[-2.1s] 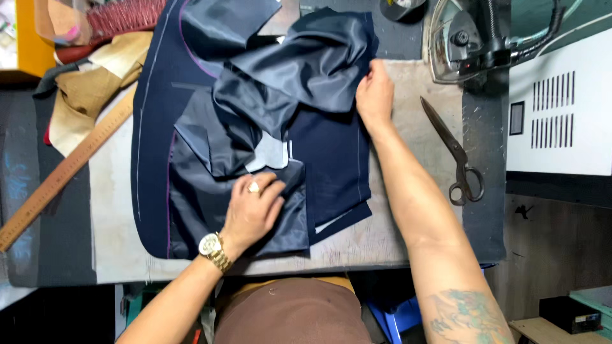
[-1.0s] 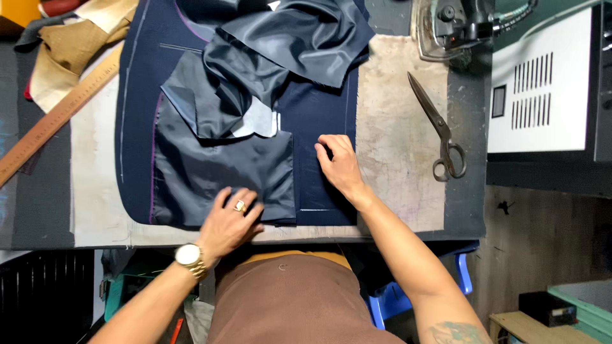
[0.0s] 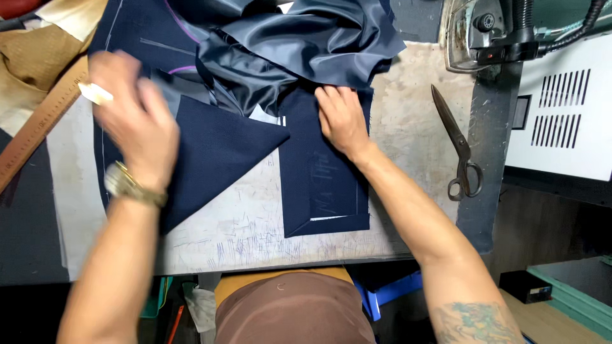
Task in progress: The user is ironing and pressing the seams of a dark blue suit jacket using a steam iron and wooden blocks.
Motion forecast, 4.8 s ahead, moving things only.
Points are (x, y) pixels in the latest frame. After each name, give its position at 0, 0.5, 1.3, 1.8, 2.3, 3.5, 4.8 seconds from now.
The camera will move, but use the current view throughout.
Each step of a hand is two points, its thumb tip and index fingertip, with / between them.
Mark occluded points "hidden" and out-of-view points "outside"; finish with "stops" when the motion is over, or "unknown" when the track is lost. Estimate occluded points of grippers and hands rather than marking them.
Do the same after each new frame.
dark blue suit jacket: (244, 100) (254, 109) (254, 109) (254, 109) (254, 109) (254, 109) (244, 111)
left hand: (143, 84)/(137, 61) (272, 227)/(264, 208) (284, 217)/(289, 220) outside outside (409, 18)/(407, 10) (311, 231)/(312, 224)
right hand: (325, 103)/(318, 89) (364, 154)/(374, 141) (391, 131)/(394, 125) (395, 118)/(397, 110) (400, 110)/(400, 109) (394, 120)/(396, 121) (313, 248)/(304, 205)

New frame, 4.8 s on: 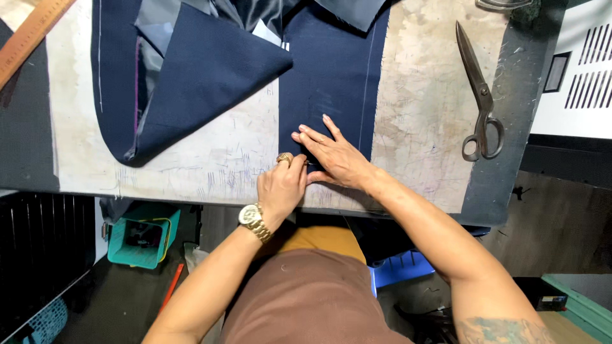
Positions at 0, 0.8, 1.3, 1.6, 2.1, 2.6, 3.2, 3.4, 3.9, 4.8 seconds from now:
dark blue suit jacket: (249, 43) (244, 41) (244, 41) (244, 41) (244, 41) (244, 41) (241, 52) (242, 53) (250, 46) (254, 17)
left hand: (304, 167)/(305, 159) outside (244, 194)/(242, 201) unknown
right hand: (304, 185)/(298, 136) (390, 175)/(402, 151) (431, 133)/(459, 103) (389, 132)/(405, 99) (322, 159)/(328, 141) (293, 162)/(301, 133) (286, 170)/(289, 134) (294, 168)/(298, 138) (375, 158)/(396, 153) outside

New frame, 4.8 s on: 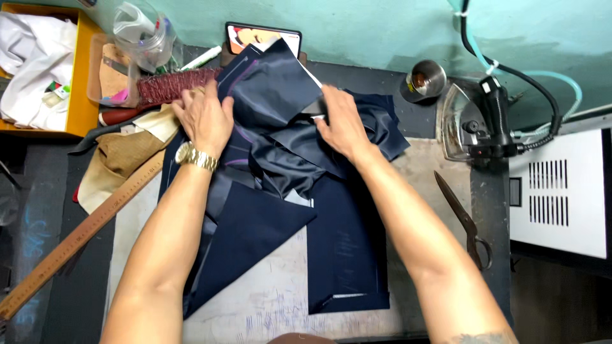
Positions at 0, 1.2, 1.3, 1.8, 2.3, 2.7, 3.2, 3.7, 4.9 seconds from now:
brown wooden pressing block: (316, 108) (369, 212) (364, 228) (344, 243) (348, 235) (347, 224) stops
thin metal awl: hidden hidden hidden (297, 132) (271, 317) outside outside outside outside
left hand: (231, 101)/(214, 83) (336, 85)/(333, 88) (338, 81)/(330, 91) (294, 144)/(297, 140) (262, 310)/(262, 307) outside/(296, 342) outside/(305, 340) outside outside/(320, 341)
right hand: (319, 122)/(324, 89) (374, 244)/(394, 211) (370, 258)/(386, 226) (359, 263)/(360, 236) (346, 261)/(335, 243) (355, 237)/(334, 222) outside/(340, 343) outside (340, 328)/(339, 322)

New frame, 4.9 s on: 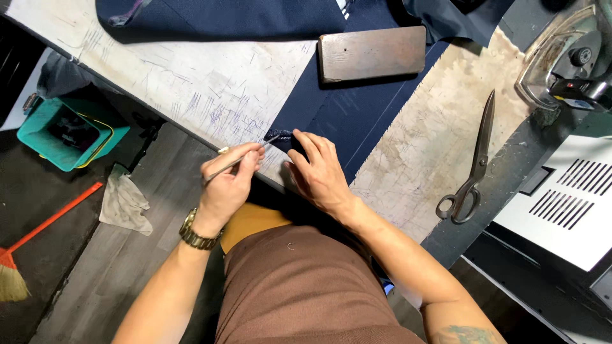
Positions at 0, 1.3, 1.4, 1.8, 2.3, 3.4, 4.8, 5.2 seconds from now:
steam iron: (574, 65) (572, 63) (575, 63) (588, 78) (394, 139) (306, 126) (433, 171) (433, 171)
thin metal awl: (244, 157) (247, 166) (246, 169) (244, 162) (240, 165) (211, 193) (238, 136) (225, 117)
left hand: (253, 152)/(260, 147) (256, 159)/(265, 158) (256, 160)/(265, 159) (257, 153)/(265, 150) (252, 156)/(260, 156) (221, 182)/(230, 179) (254, 132)/(261, 138) (242, 117)/(250, 123)
right hand: (287, 161)/(290, 154) (586, 83)/(607, 63) (600, 65)/(611, 48) outside (400, 131)/(407, 132) (290, 157)/(305, 131) (389, 163)/(384, 164) (295, 200)/(298, 196)

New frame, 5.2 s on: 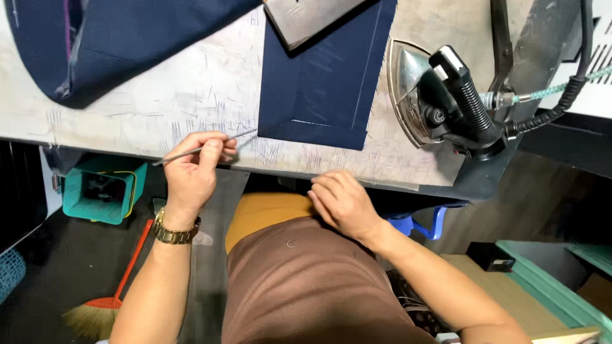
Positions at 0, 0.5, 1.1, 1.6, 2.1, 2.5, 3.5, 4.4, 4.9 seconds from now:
thin metal awl: (205, 147) (225, 149) (229, 144) (214, 148) (210, 145) (215, 152) (237, 152) (228, 154) (228, 159)
left hand: (221, 139)/(231, 140) (239, 141)/(247, 143) (241, 138)/(251, 138) (226, 140)/(238, 142) (223, 134)/(234, 137) (227, 141)/(238, 144) (248, 145)/(259, 143) (238, 147)/(248, 145) (237, 151)/(247, 148)
right hand: (311, 191)/(312, 185) (264, 183)/(265, 175) (273, 155)/(278, 148) (267, 153)/(271, 144) (261, 154)/(266, 147) (260, 150)/(264, 144) (279, 159)/(281, 153) (274, 163)/(278, 157) (373, 122)/(384, 113)

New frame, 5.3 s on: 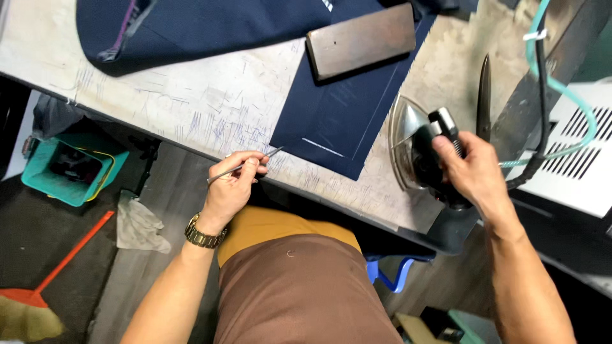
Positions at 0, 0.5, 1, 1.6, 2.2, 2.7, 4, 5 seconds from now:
steam iron: (432, 151) (322, 126) (296, 141) (305, 126) (282, 137) (408, 146) (429, 153) (303, 124)
thin metal awl: (245, 164) (244, 169) (215, 204) (164, 236) (200, 218) (235, 186) (259, 167) (246, 184)
left hand: (256, 159)/(263, 159) (254, 161)/(262, 159) (222, 195)/(231, 190) (167, 229)/(172, 222) (200, 212)/(206, 206) (245, 176)/(251, 171) (268, 160)/(277, 161) (264, 168)/(272, 167)
right hand: (432, 139)/(442, 156) (320, 148)/(344, 131) (292, 177)/(306, 148) (299, 141)/(325, 123) (267, 168)/(293, 142) (405, 137)/(425, 148) (412, 147)/(418, 145) (277, 132)/(302, 124)

